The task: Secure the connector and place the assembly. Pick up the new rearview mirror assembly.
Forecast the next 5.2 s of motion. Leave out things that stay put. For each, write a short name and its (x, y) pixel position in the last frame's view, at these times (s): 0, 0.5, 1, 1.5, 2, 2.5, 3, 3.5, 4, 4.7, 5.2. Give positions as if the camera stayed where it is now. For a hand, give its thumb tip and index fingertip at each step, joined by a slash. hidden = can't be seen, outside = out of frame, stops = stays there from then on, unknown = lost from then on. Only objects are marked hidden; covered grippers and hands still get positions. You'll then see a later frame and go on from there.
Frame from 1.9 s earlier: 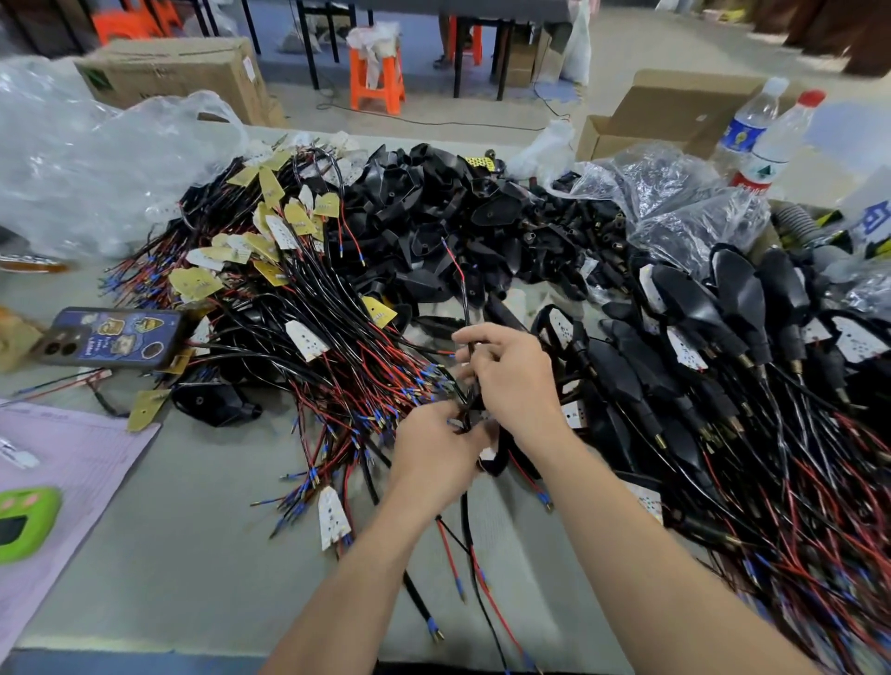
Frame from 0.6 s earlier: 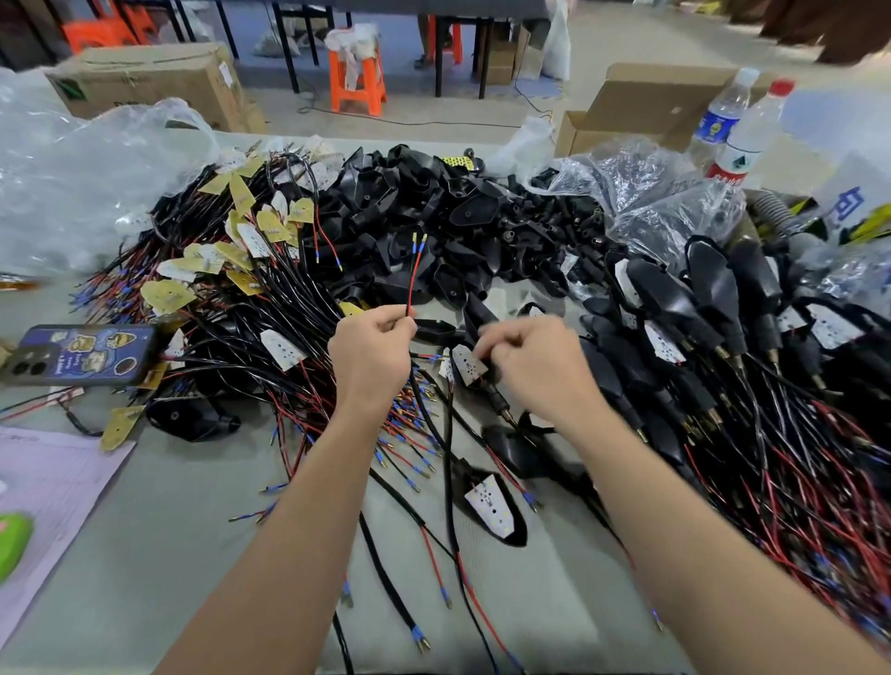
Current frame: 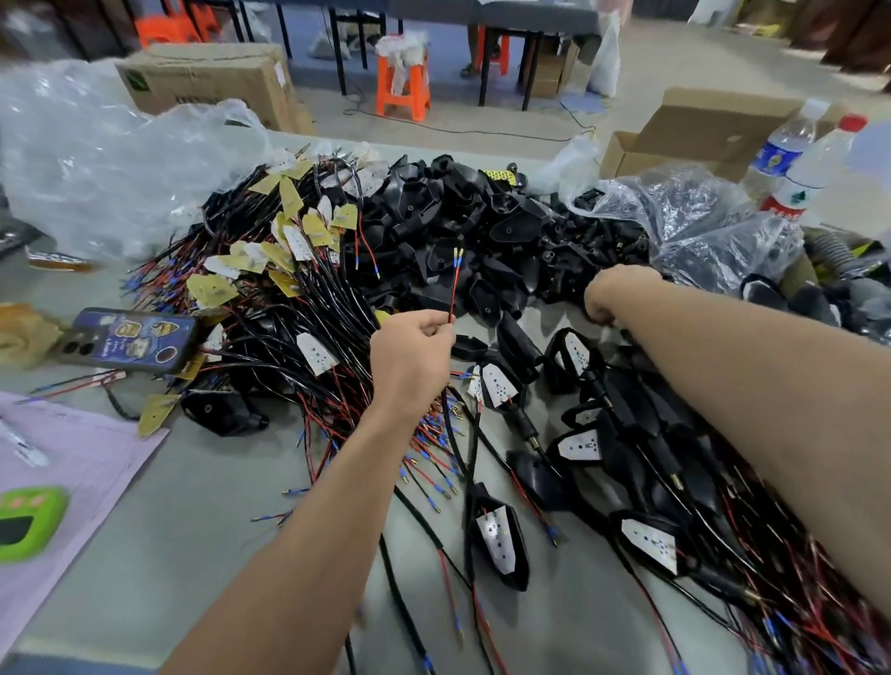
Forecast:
black mirror housing with white LED board and cable: (498, 540) (501, 545) (501, 544) (509, 569) (534, 622) (534, 620) (535, 621) (533, 621) (536, 627) stops
black connector stem with threaded tip: hidden hidden (508, 341) (539, 399) (556, 375) (553, 383) (551, 390) (531, 389) (511, 398) (539, 393) (534, 383)
left hand: (447, 324)/(450, 312) (440, 328)/(445, 323) (413, 344)/(426, 348) (422, 379)/(447, 354) (466, 383)/(481, 363) (464, 388)/(485, 380) (466, 393)/(488, 385) (477, 409)/(482, 383) (483, 414)/(488, 410) (448, 364)/(472, 353) (472, 383)/(482, 392)
right hand: (610, 311)/(607, 316) (606, 302)/(605, 303) (519, 339)/(511, 334) (525, 409)/(532, 388) (536, 389)/(536, 363) (543, 382)/(543, 373) (542, 387)/(550, 372) (516, 393)/(524, 378) (525, 369)/(498, 389) (568, 368)/(528, 381) (569, 363)/(523, 369)

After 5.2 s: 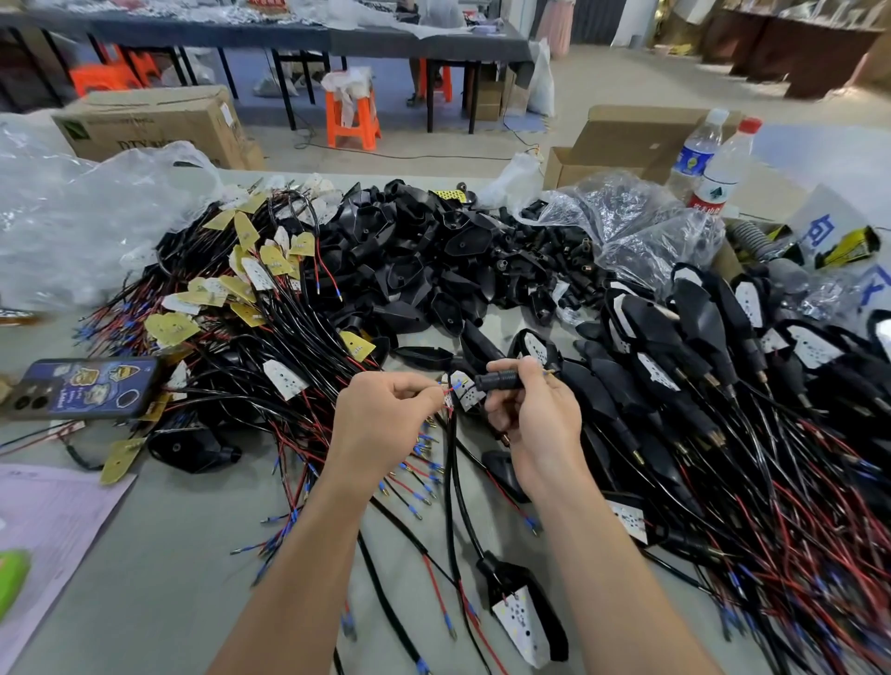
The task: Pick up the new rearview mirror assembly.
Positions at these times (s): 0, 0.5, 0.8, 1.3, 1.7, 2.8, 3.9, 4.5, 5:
black mirror housing with white LED board and cable: (522, 617) (525, 616) (526, 622) (534, 637) (541, 643) stops
black connector stem with threaded tip: (498, 381) (500, 381) (497, 387) (503, 398) (500, 398) (488, 394) (488, 380) (471, 393) (470, 393)
left hand: (440, 388)/(449, 395) (445, 389)/(455, 395) (446, 398)/(461, 407) (448, 412)/(460, 417) (446, 410)/(450, 423) (451, 392)/(458, 394) (451, 391)/(460, 378) (461, 408)/(432, 347) (458, 416)/(469, 395)
right hand: (528, 358)/(487, 369) (524, 360)/(489, 373) (521, 364)/(488, 380) (518, 373)/(487, 391) (513, 372)/(486, 389) (503, 374)/(472, 387) (509, 356)/(478, 370) (483, 368)/(459, 387) (496, 344)/(472, 362)

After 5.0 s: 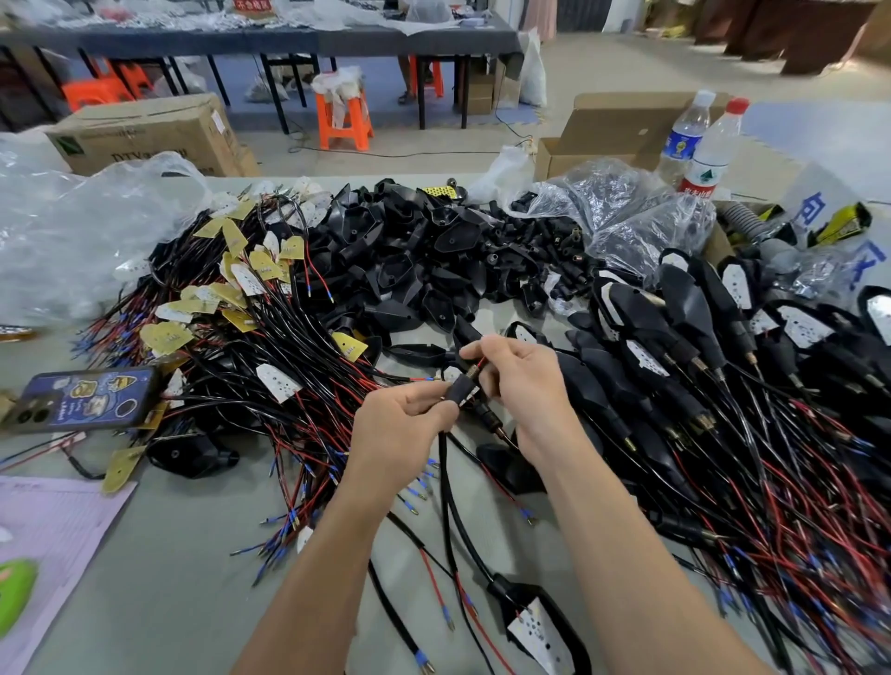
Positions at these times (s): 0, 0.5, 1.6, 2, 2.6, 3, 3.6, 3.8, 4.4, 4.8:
black mirror housing with white LED board and cable: (540, 632) (518, 607) (431, 602) (419, 583) (406, 507) (374, 528) (384, 522) (387, 520) (397, 513) (409, 442)
black connector stem with threaded tip: (461, 388) (452, 394) (469, 370) (460, 365) (500, 348) (493, 358) (481, 370) (446, 391) (421, 408) (476, 351)
left hand: (451, 412)/(460, 391) (456, 408)/(461, 411) (441, 435)/(456, 429) (432, 419)/(451, 410) (449, 443)/(452, 423) (419, 437)/(434, 446) (420, 415)/(397, 449) (437, 415)/(427, 451) (448, 431)/(429, 364) (417, 470)/(424, 415)
right hand: (485, 339)/(461, 357) (472, 311)/(456, 347) (508, 305)/(490, 327) (471, 343)/(461, 349) (505, 317)/(507, 342) (497, 327)/(497, 353) (471, 357)/(478, 361) (435, 378)/(443, 388) (421, 399)/(421, 407) (486, 340)/(483, 349)

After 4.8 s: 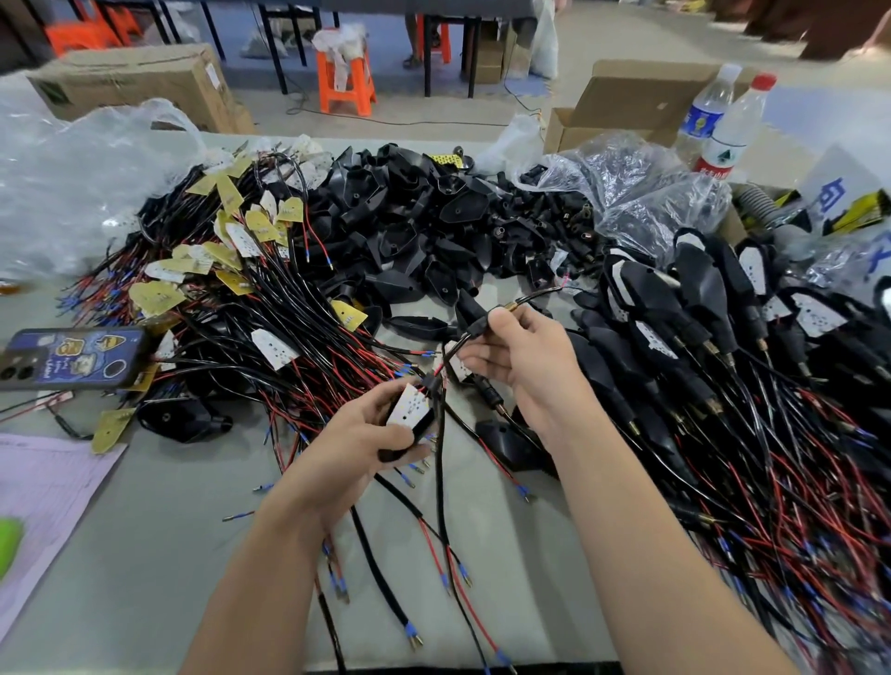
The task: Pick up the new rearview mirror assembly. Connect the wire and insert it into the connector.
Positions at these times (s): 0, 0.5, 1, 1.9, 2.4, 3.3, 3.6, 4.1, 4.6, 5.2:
black mirror housing with white LED board and cable: (408, 415) (421, 395) (412, 407) (460, 407) (420, 367) (602, 331) (587, 321) stops
black connector stem with threaded tip: (480, 326) (465, 349) (448, 371) (517, 385) (482, 368) (637, 373) (615, 376) stops
left hand: (416, 444)/(424, 389) (422, 418)/(428, 381) (419, 408)/(441, 371) (440, 413)/(464, 402) (402, 355)/(415, 376) (596, 360)/(627, 326) (556, 362)/(588, 341) (427, 368)/(454, 344) (329, 375)/(344, 343) (325, 349)/(291, 289)
right hand: (491, 314)/(488, 323) (470, 340)/(471, 342) (452, 363)/(455, 367) (511, 389)/(504, 381) (528, 375)/(511, 360) (651, 422)/(655, 381) (624, 419)/(634, 372) (459, 389)/(428, 359) (357, 353)/(365, 351) (324, 313)/(327, 316)

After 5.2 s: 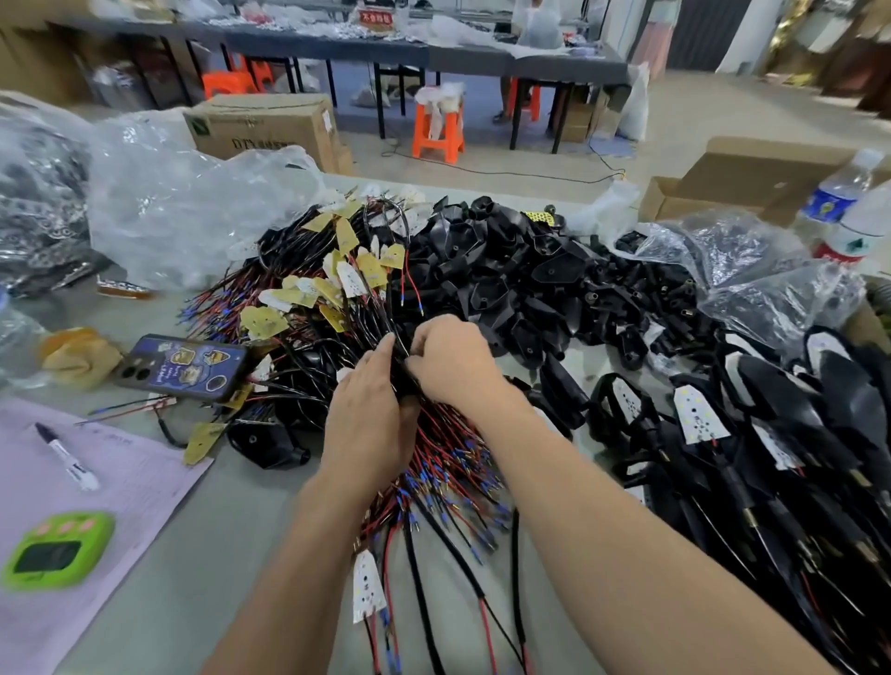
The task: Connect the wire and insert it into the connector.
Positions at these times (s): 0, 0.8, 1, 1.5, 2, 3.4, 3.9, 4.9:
white and yellow LED board with cable: hidden (623, 329) (659, 326) (658, 374) (615, 387) (521, 443) (567, 427) (651, 456)
black plastic mirror housing shell: hidden (503, 385) (503, 385) (530, 394) (529, 388) (425, 364) (425, 368) (495, 410)
left hand: (408, 397)/(386, 333) (514, 407)/(526, 399) (483, 392)/(485, 351) (510, 388)/(529, 360) (558, 405)/(545, 368) (446, 335)/(460, 317) (416, 325)/(452, 338) (500, 434)/(520, 380)
right hand: (412, 360)/(414, 362) (615, 356)/(610, 338) (644, 362)/(640, 345) (644, 406)/(635, 399) (592, 423)/(588, 406) (573, 512)/(591, 538) (570, 542)/(560, 558) (524, 411)/(533, 412)

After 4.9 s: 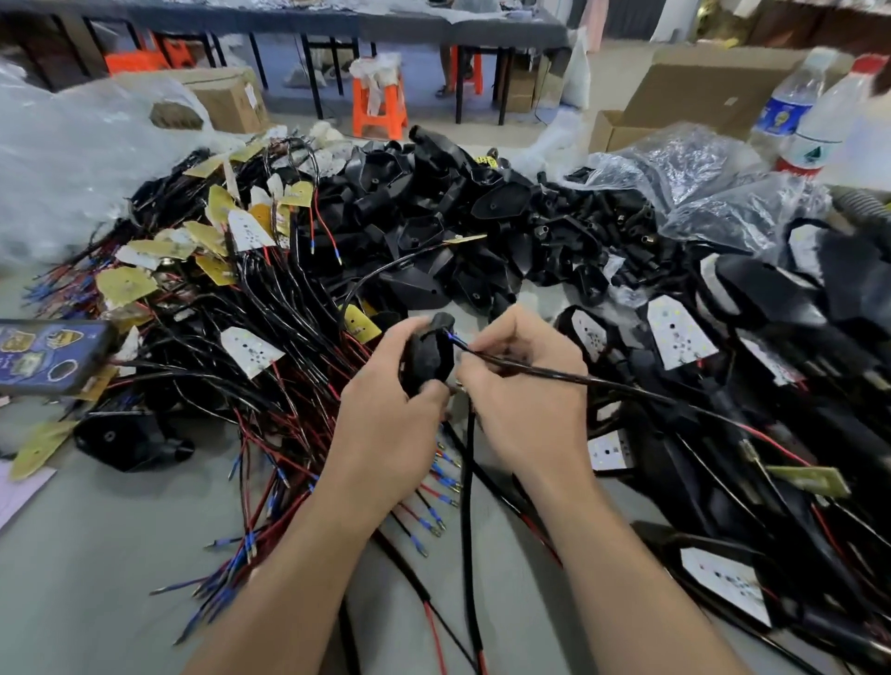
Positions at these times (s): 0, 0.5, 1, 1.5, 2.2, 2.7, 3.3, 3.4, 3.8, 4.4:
white and yellow LED board with cable: (626, 390) (621, 432) (630, 382) (602, 377) (413, 313) (349, 275) (319, 333) (313, 342) (272, 391) (285, 411)
black plastic mirror housing shell: (426, 356) (427, 362) (466, 385) (466, 372) (531, 341) (537, 339) (521, 353) (513, 361) (463, 364) (460, 363)
left hand: (438, 389)/(454, 313) (430, 384)/(416, 324) (434, 348)/(466, 347) (424, 368)/(442, 353) (250, 317)/(250, 300) (192, 328)/(190, 311) (437, 357)/(446, 309) (441, 363)/(452, 339) (410, 354)/(407, 341) (441, 375)/(444, 351)
right hand: (466, 356)/(475, 354) (466, 369)/(469, 363) (456, 365)/(467, 361) (479, 342)/(453, 352) (550, 334)/(527, 308) (542, 319)/(520, 315) (529, 351)/(540, 337) (518, 363)/(525, 349) (496, 368)/(485, 363) (490, 369)/(477, 340)

